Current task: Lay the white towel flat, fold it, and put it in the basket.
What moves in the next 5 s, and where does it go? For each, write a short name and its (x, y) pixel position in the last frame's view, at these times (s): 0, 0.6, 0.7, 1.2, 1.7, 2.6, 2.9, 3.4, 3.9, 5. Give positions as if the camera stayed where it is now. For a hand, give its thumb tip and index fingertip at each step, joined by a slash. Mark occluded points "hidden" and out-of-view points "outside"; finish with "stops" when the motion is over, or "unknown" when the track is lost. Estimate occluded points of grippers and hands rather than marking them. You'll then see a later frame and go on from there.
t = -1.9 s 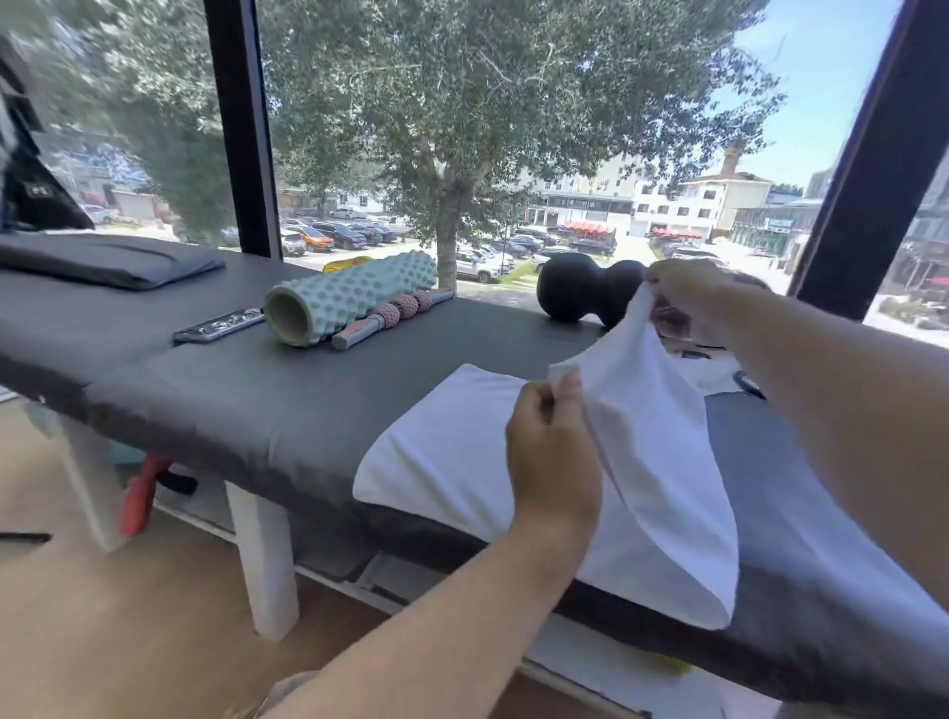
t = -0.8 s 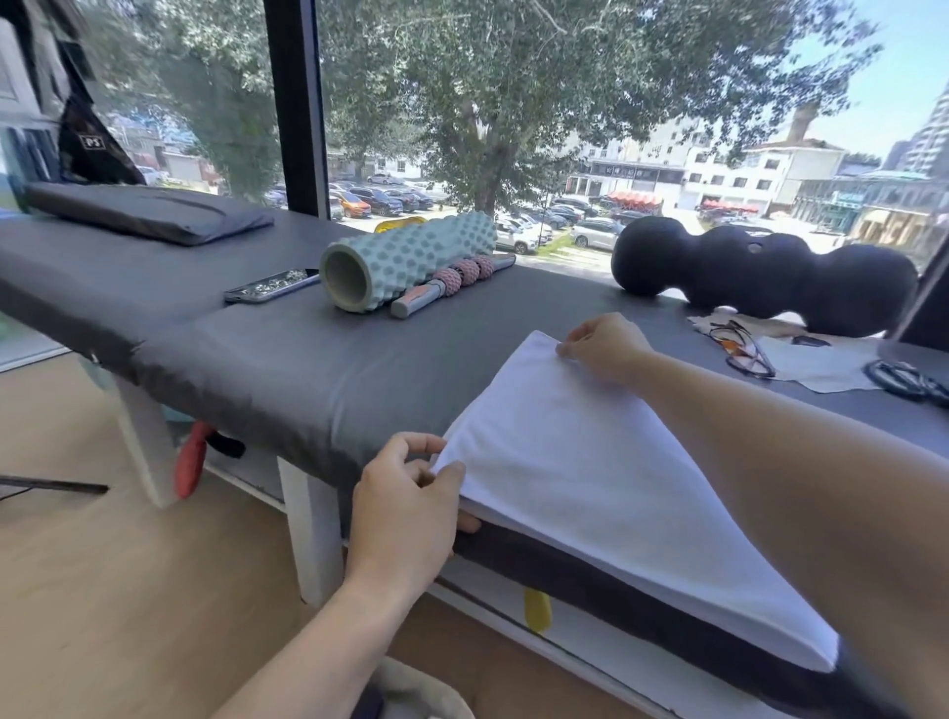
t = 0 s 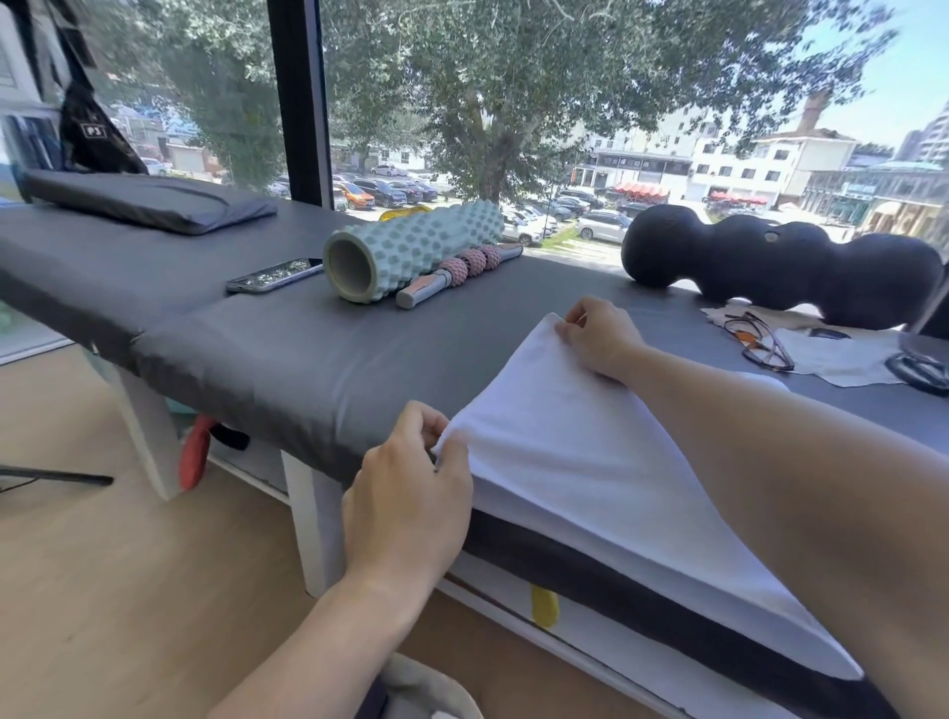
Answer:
white towel: (608, 460) (601, 462) (614, 463) (673, 517) (669, 531) (686, 526) (676, 503) (693, 518) (723, 549) (700, 474)
left hand: (453, 423)/(451, 442) (460, 447)/(431, 467) (454, 459)/(426, 480) (499, 376)/(498, 382) (618, 427)/(583, 393) (664, 574)/(634, 471) (664, 669)/(740, 559) (629, 637)/(734, 571) (566, 605)/(588, 574) (563, 375)/(543, 399)
right hand: (563, 319)/(568, 328) (547, 329)/(585, 350) (559, 342)/(611, 365) (791, 475)/(832, 479) (648, 428)/(636, 392) (751, 508)/(726, 449) (788, 562)/(752, 483) outside/(800, 583) outside (849, 458)/(837, 452)

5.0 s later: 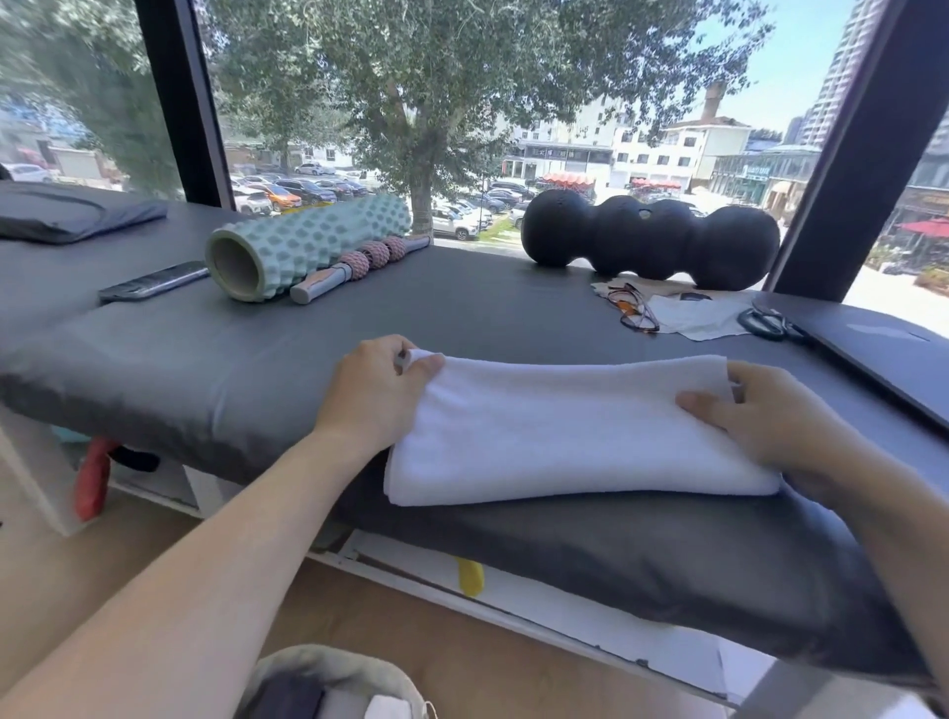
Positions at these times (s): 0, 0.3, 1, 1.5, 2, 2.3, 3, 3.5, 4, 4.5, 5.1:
white towel: (564, 427) (559, 431) (587, 430) (564, 444) (559, 451) (567, 437) (552, 434) (580, 434) (599, 429) (583, 425) (587, 440)
left hand: (438, 351)/(422, 376) (431, 366)/(417, 369) (576, 449)/(561, 399) (560, 414)/(551, 374) (550, 398)/(558, 365) (533, 409)/(510, 368) (513, 422)/(500, 381) (533, 432)/(492, 375) (530, 476)/(588, 412) (393, 460)/(468, 413) (506, 465)/(479, 494)
right hand: (681, 397)/(673, 394) (671, 387)/(685, 389) (716, 416)/(717, 368) (567, 404)/(552, 377) (565, 415)/(561, 366) (598, 418)/(606, 379) (575, 425)/(580, 381) (697, 405)/(722, 392) (664, 496)/(628, 406) (742, 456)/(705, 434) (733, 392)/(732, 394)

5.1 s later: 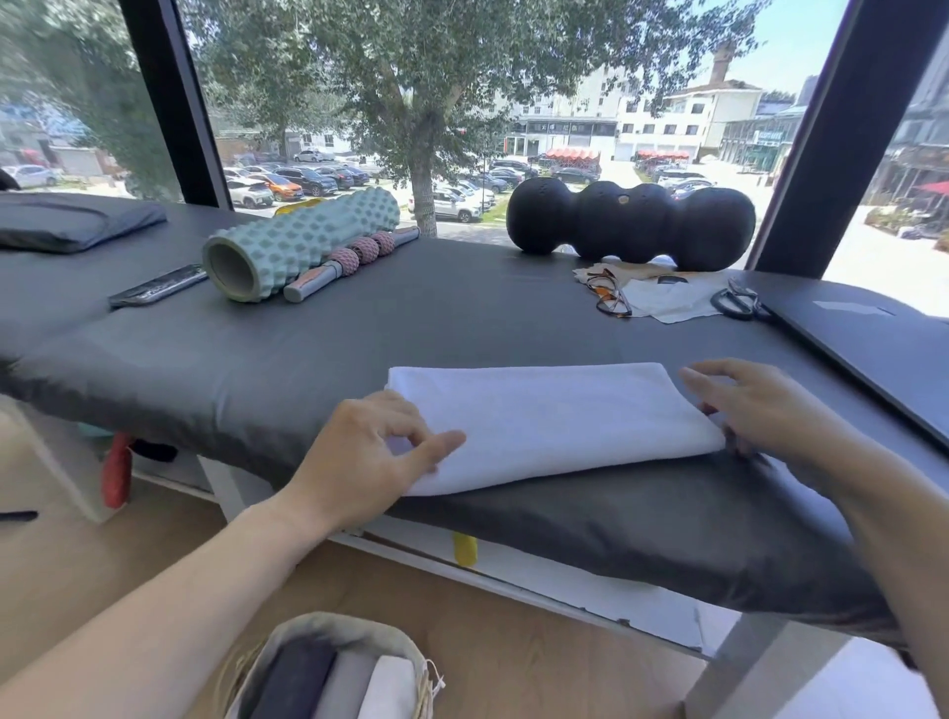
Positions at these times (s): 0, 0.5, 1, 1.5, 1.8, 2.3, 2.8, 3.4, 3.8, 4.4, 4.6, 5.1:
white towel: (546, 421) (567, 426) (562, 423) (547, 392) (504, 434) (522, 435) (521, 427) (539, 428) (536, 381) (516, 386) (518, 395) (527, 420)
left hand: (464, 445)/(445, 471) (521, 424)/(495, 376) (539, 473)/(498, 377) (436, 396)/(473, 397) (472, 387)/(461, 414) (465, 366)/(455, 405) (476, 401)/(468, 366) (470, 401)/(462, 369) (505, 365)/(501, 334) (473, 382)/(487, 355) (466, 390)/(484, 357) (442, 417)/(482, 425)
right hand: (681, 373)/(685, 374) (659, 409)/(666, 395) (569, 315)/(575, 278) (502, 462)/(482, 426) (481, 378)/(480, 395) (491, 475)/(506, 365) (513, 439)/(530, 371) (552, 436)/(625, 449) (575, 353)/(571, 322) (558, 389)/(543, 353) (566, 401)/(544, 365) (617, 422)/(569, 425)

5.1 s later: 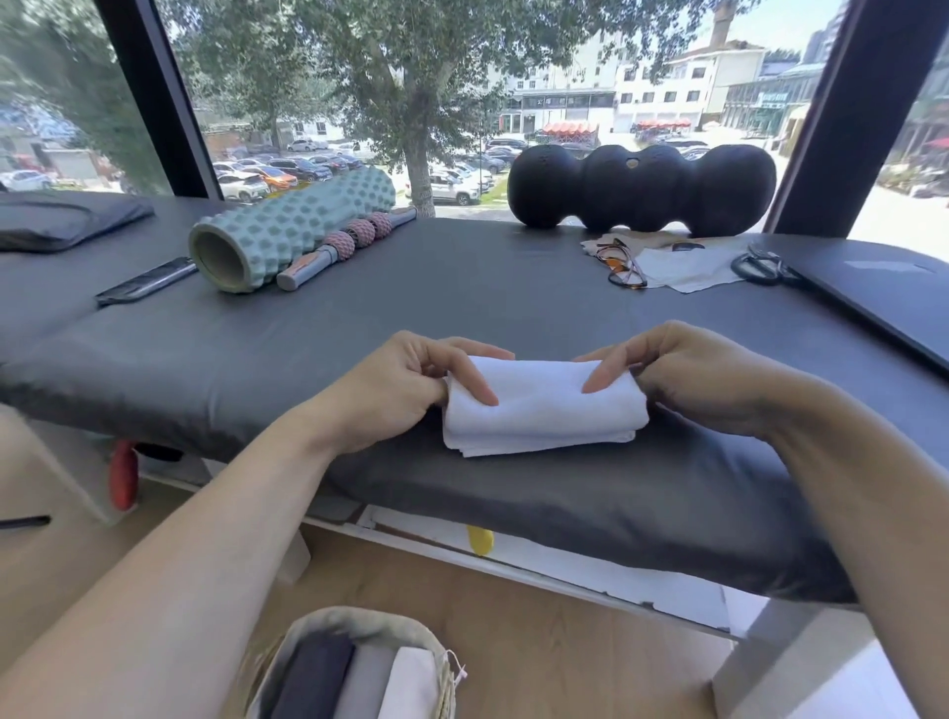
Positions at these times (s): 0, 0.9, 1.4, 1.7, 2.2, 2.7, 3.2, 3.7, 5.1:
white towel: (543, 403) (537, 390) (553, 368) (556, 379) (545, 395) (528, 381) (540, 374) (526, 355) (515, 395)
left hand: (450, 405)/(494, 411) (544, 421)/(531, 348) (525, 354)/(502, 359) (523, 342)/(524, 315) (531, 402)/(502, 350) (513, 388)/(509, 336) (506, 404)/(514, 340) (509, 368)/(487, 264) (505, 408)/(477, 392)
right hand: (641, 401)/(590, 407) (558, 456)/(544, 359) (571, 365)/(578, 329) (582, 335)/(574, 300) (566, 383)/(569, 335) (543, 382)/(530, 330) (583, 406)/(545, 332) (557, 355)/(534, 314) (546, 423)/(545, 371)

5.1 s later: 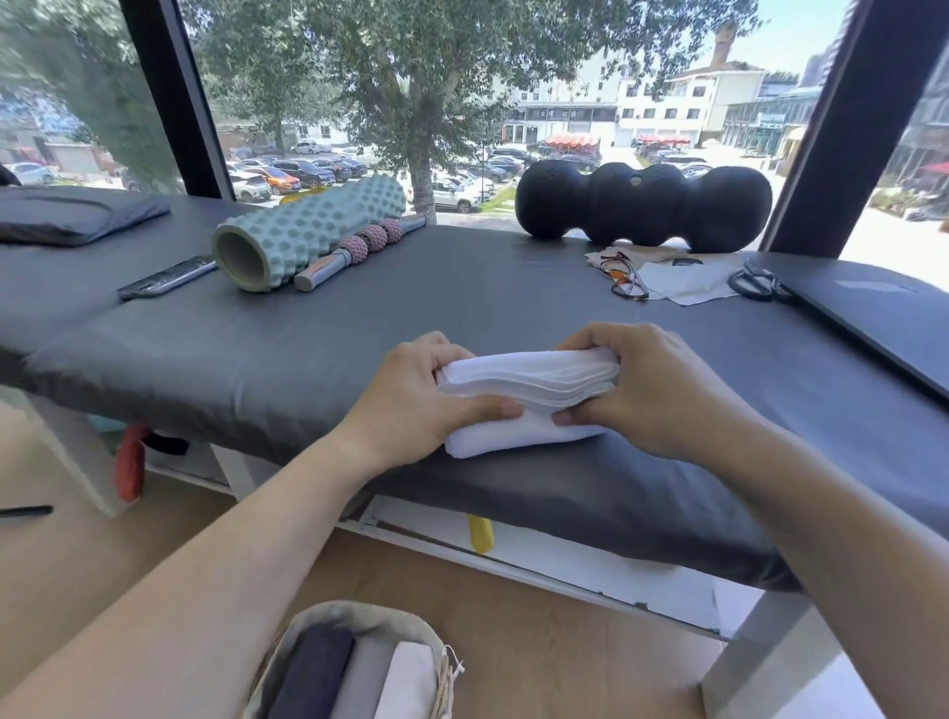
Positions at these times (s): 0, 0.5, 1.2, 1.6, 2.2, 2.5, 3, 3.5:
white towel: (528, 394) (411, 390) (271, 528) (285, 569) (330, 628) (387, 662) (354, 692) (344, 694)
left hand: (519, 405)/(492, 390) (417, 475)/(373, 435) (269, 453)/(271, 449) (292, 490)/(285, 497) (304, 547)/(293, 542) (277, 614)/(275, 599) (280, 625)/(271, 608) (281, 623)/(274, 604)
right hand: (557, 420)/(556, 373) (376, 380)/(361, 403) (273, 586)/(280, 555) (283, 588)/(289, 593) (340, 615)/(349, 624) (389, 657)/(407, 661) (365, 691)/(371, 701) (351, 697)/(368, 621)

